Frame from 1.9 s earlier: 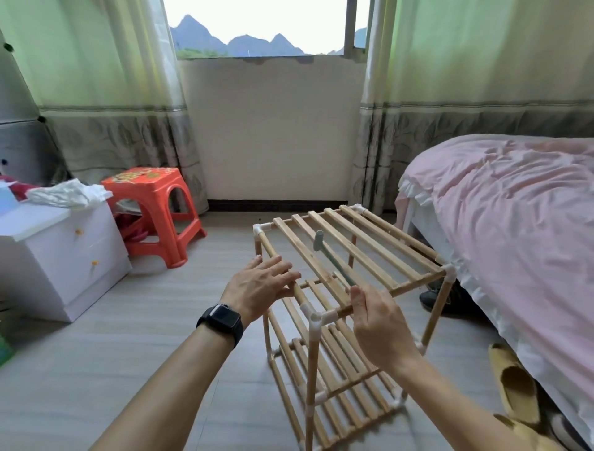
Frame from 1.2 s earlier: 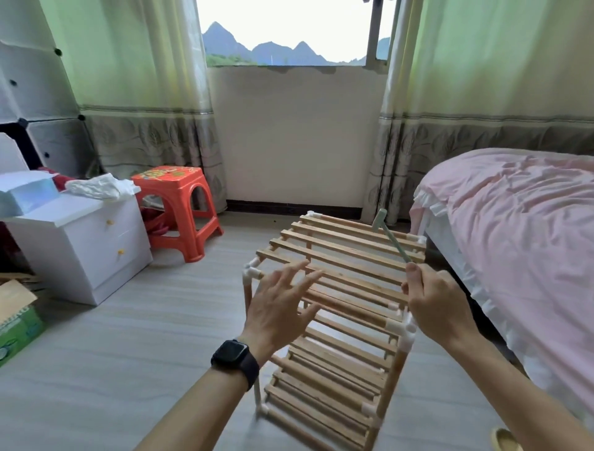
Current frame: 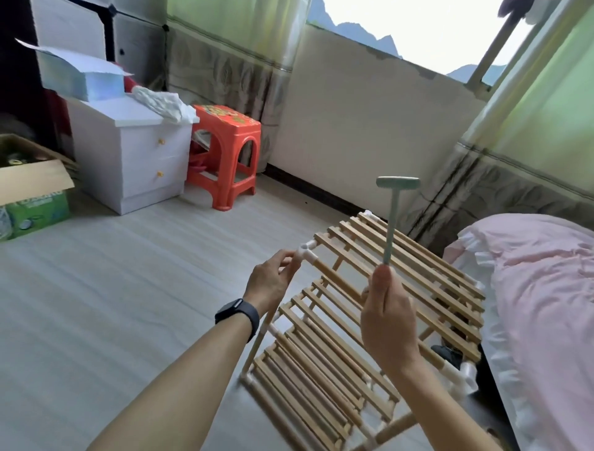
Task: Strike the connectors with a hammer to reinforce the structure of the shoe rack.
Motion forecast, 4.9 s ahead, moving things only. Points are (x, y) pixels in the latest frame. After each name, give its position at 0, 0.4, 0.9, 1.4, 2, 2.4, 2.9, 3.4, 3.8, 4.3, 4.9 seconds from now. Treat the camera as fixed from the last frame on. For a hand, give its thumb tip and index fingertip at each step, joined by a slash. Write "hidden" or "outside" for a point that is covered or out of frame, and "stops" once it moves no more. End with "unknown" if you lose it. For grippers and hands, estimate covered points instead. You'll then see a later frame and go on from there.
wooden slatted shoe rack: (357, 325) (357, 329) (360, 326) (359, 328) (360, 326) (360, 328) (365, 331) stops
small green hammer: (392, 226) (374, 233) (407, 182) (374, 213) (327, 262) (316, 285) (348, 321) (392, 238) (381, 242) (378, 223) (373, 246)
left hand: (300, 250)/(300, 253) (299, 252)/(299, 255) (298, 253)/(299, 255) (298, 254)/(298, 256) (298, 256)/(298, 256) (298, 255)/(298, 257) (303, 268)/(298, 266) (298, 266)/(296, 267) (296, 268)/(295, 266) (302, 259)/(300, 257) (302, 261)/(299, 257)
right hand: (368, 267)/(358, 295) (367, 270)/(355, 298) (383, 230)/(366, 259) (351, 253)/(341, 278) (349, 287)/(338, 313) (343, 291)/(337, 321) (356, 325)/(357, 363) (371, 275)/(361, 297) (373, 274)/(359, 295) (371, 258)/(357, 280) (359, 280)/(351, 304)

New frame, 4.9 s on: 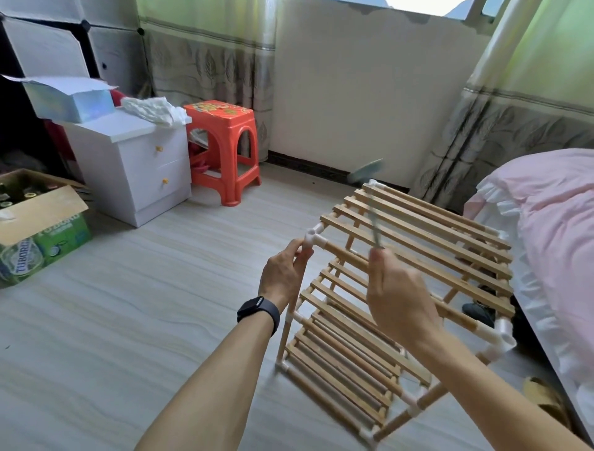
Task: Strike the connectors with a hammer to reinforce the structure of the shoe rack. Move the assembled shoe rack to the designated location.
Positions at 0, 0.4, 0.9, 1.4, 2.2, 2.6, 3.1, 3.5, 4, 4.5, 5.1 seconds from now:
wooden slatted shoe rack: (388, 305) (386, 301) (385, 303) (368, 276) (359, 263) (359, 263) (359, 263) (359, 263) (355, 251) (334, 291) (333, 305)
small green hammer: (373, 216) (384, 188) (407, 207) (406, 220) (444, 429) outside outside stops
left hand: (310, 242)/(308, 239) (310, 245)/(307, 238) (309, 244)/(306, 243) (307, 252)/(300, 251) (355, 344)/(353, 306) (358, 340)/(353, 308) (349, 347)/(349, 315) (299, 324)/(283, 306) (296, 250)/(293, 255) (281, 255)/(283, 263) (270, 324)/(260, 314)
right hand: (368, 252)/(363, 278) (367, 227)/(359, 248) (412, 244)/(401, 273) (433, 242)/(424, 260) outside outside outside (393, 365)/(408, 357) (414, 307)/(407, 308) (398, 303)/(393, 304) (425, 361)/(400, 364)

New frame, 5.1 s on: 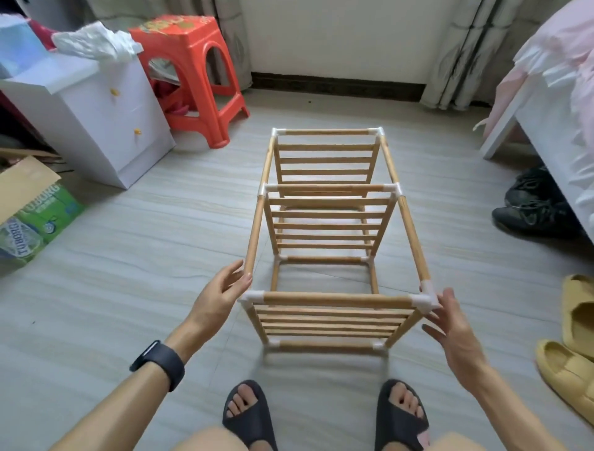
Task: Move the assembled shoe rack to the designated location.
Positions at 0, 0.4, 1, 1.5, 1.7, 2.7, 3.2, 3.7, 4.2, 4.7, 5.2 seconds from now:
wooden slatted shoe rack: (327, 237) (324, 232) (325, 139) (329, 93) (330, 65) hidden hidden hidden hidden hidden hidden
left hand: (253, 271)/(245, 260) (232, 211)/(243, 220) (258, 51)/(241, 17) (265, 50)/(263, 51) (260, 15)/(262, 25) unknown
right hand: (444, 287)/(414, 290) (412, 252)/(417, 225) (423, 34)/(426, 21) (405, 63)/(407, 39) (420, 28)/(433, 29) unknown

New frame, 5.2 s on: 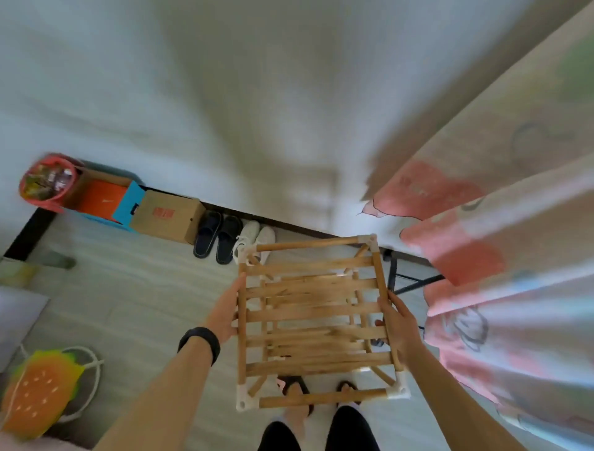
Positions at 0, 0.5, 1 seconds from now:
wooden slatted shoe rack: (316, 321) (320, 265) (313, 241)
left hand: (245, 270)/(255, 289) (274, 221)/(276, 235) (287, 213)/(280, 205)
right hand: (379, 296)/(380, 289) (375, 255)/(373, 256) (353, 242)/(364, 242)

